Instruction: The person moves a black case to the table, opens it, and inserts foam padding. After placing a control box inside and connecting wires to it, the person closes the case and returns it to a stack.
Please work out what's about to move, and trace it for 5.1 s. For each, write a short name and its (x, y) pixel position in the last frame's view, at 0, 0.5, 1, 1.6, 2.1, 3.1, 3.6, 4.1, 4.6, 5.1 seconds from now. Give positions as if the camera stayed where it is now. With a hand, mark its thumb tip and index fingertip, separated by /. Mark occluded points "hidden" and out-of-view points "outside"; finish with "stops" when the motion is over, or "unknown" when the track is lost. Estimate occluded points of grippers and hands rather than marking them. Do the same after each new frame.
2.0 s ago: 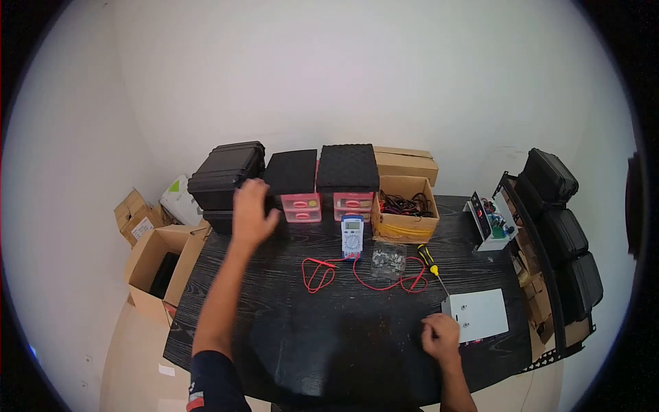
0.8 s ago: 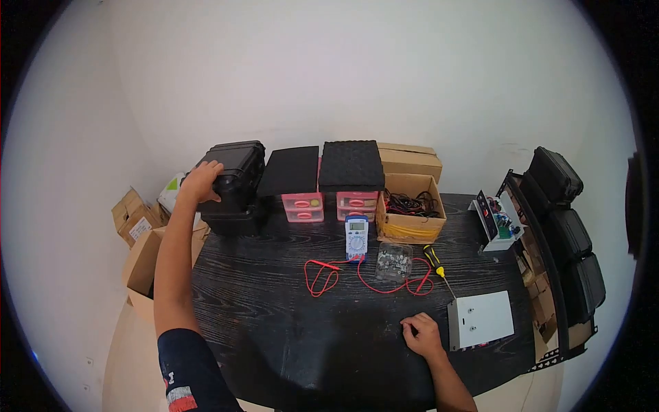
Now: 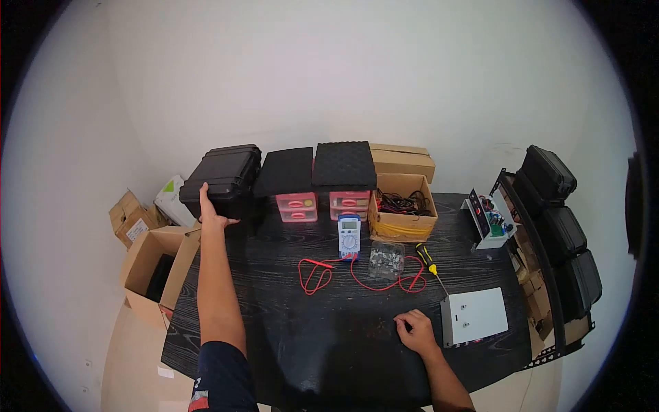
black hard plastic case: (221, 179) (203, 182) (196, 259) (214, 297) (248, 316) (362, 328) (359, 325) (359, 325) (357, 322) (356, 286)
left hand: (209, 181)/(211, 207) (189, 200)/(193, 212) (151, 276)/(167, 270) (170, 292)/(181, 294) (196, 313)/(197, 310) (327, 381)/(330, 353) (318, 376)/(320, 352) (315, 382)/(319, 354) (299, 267)/(301, 262) (296, 196)/(303, 192)
right hand: (400, 321)/(398, 320) (400, 322)/(398, 319) (399, 321)/(398, 319) (399, 322)/(397, 320) (390, 336)/(388, 329) (396, 372)/(376, 344) (392, 361)/(371, 340) (391, 388)/(373, 349) (404, 357)/(426, 313) (421, 344)/(397, 334)

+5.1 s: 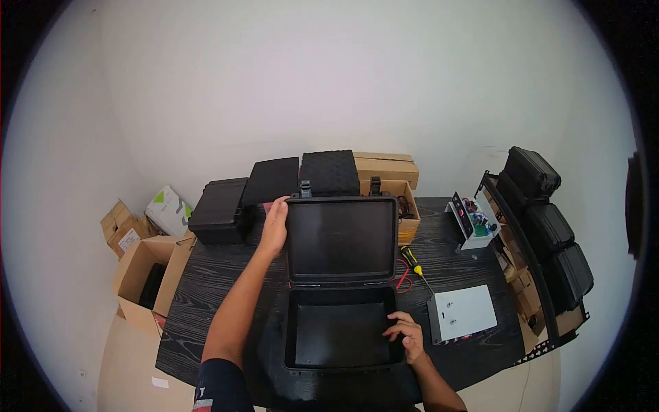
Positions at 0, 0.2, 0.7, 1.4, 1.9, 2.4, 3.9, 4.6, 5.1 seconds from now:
flat black foam sheet: (272, 179) (272, 179) (274, 176) (288, 167) (344, 321) (341, 327) stops
black egg-crate foam sheet: (329, 172) (329, 172) (329, 172) (329, 172) (329, 172) (329, 172) (331, 163) (324, 195) (342, 240)
left hand: (283, 202)/(289, 199) (276, 193)/(272, 183) (267, 196)/(271, 187) (237, 203)/(242, 193) (292, 329)/(302, 329) (294, 337)/(304, 334) (302, 174)/(303, 167) (250, 184)/(244, 185) (302, 231)/(296, 215)
right hand: (407, 339)/(385, 332) (408, 338)/(384, 332) (406, 336)/(385, 332) (402, 335)/(392, 318) (411, 318)/(410, 307) (354, 349)/(351, 330) unknown

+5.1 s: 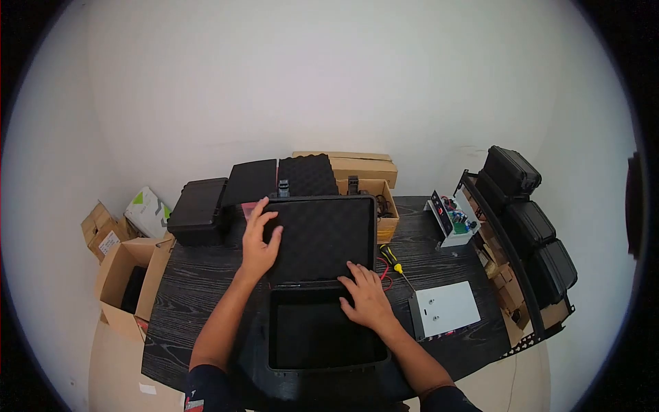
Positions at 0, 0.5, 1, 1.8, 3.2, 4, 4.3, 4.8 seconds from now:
left hand: (280, 231)/(275, 215) (304, 260)/(297, 225) (301, 289)/(300, 257) (307, 307)/(303, 280) (229, 319)/(227, 302) (150, 301)/(141, 295) (152, 302)/(145, 298) (150, 297)/(145, 296)
right hand: (344, 299)/(342, 277) (343, 299)/(343, 277) (345, 297)/(345, 278) (343, 300)/(343, 281) (345, 299)/(343, 286) (344, 302)/(340, 283) (339, 306)/(335, 283) (249, 340)/(237, 325)

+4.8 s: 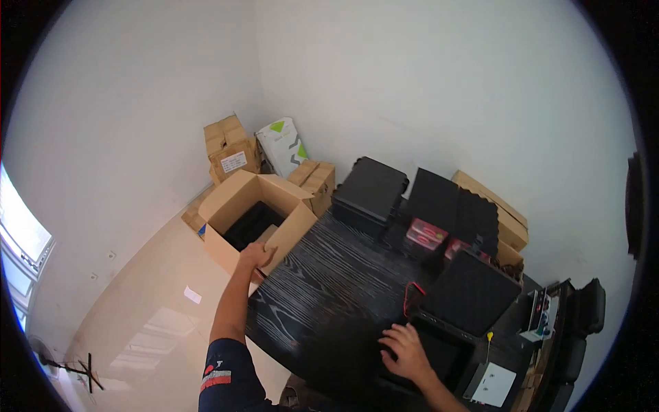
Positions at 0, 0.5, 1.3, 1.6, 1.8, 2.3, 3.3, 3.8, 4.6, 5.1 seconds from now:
black foam insert with cutouts: (253, 227) (259, 230) (257, 187) (346, 204) (440, 297) (451, 362) (438, 363) (431, 363) (441, 336) (441, 336)
grey metal control box: (492, 385) (492, 385) (492, 385) (492, 385) (492, 385) (492, 385) (492, 385) (492, 385) (493, 386) (502, 376)
left hand: (274, 249)/(266, 243) (251, 236)/(246, 228) (247, 206)/(241, 189) (312, 240)/(308, 209) (415, 315)/(424, 286) (439, 356)/(449, 344) (425, 340)/(444, 319) (422, 361)/(433, 334) (415, 350)/(422, 338) (412, 344)/(420, 335)
right hand: (383, 354)/(382, 340) (324, 341)/(325, 319) (335, 347)/(333, 321) (416, 350)/(437, 314) (490, 372)/(507, 334) (476, 377)/(497, 355) (477, 366)/(491, 341) (447, 377)/(463, 354) (490, 409)/(500, 372) (502, 403)/(518, 357)

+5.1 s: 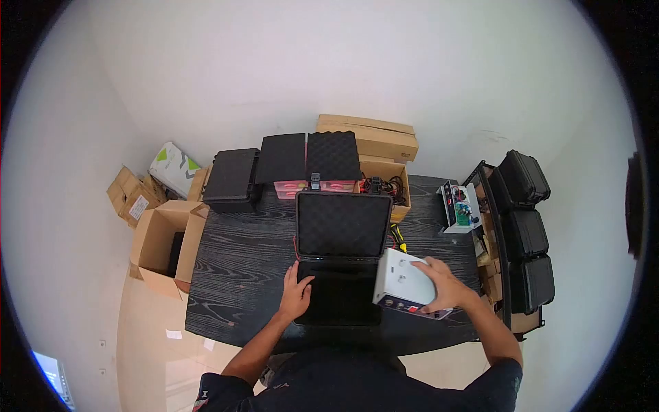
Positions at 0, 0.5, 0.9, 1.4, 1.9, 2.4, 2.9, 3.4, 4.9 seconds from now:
grey metal control box: (413, 285) (349, 304) (348, 295) (343, 298) (342, 296) (341, 297) (338, 297) (340, 299) (344, 305)
left hand: (308, 286)/(312, 276) (307, 287)/(311, 275) (307, 287)/(310, 276) (307, 287)/(310, 274) (307, 288)/(310, 272) (311, 290)/(311, 275) (327, 311)/(323, 285) (326, 333)/(330, 290) (325, 332)/(330, 296)
right hand: (424, 313)/(415, 263) (360, 319)/(337, 289) (358, 310)/(339, 280) (352, 320)/(336, 288) (351, 319)/(336, 287) (349, 319)/(336, 287) (341, 309)/(340, 286) (344, 307)/(344, 290) (415, 185)/(415, 182)

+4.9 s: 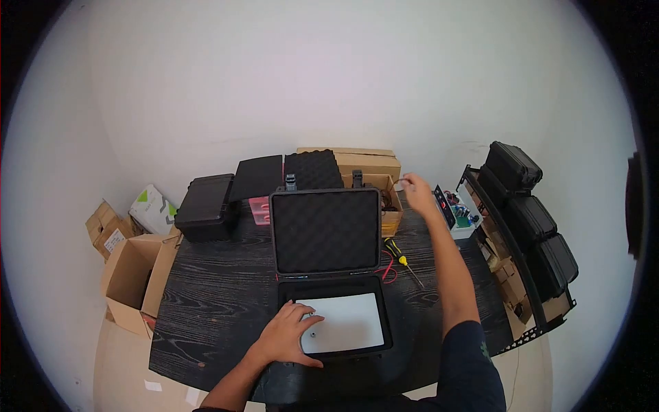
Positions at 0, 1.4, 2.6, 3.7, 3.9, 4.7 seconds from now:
red and black test lead wires: (395, 186) (419, 220) (380, 283) (333, 289) (331, 287) (327, 306)
left hand: (321, 365)/(322, 318) (351, 321)/(355, 310) (356, 315)/(362, 289) (303, 280)/(324, 268) (291, 273)/(304, 254) (323, 304)/(334, 325)
right hand: (403, 182)/(403, 180) (426, 201)/(419, 202) (392, 260)/(385, 261) (352, 291)/(349, 290) (359, 296)/(357, 299) (344, 294)/(333, 285)

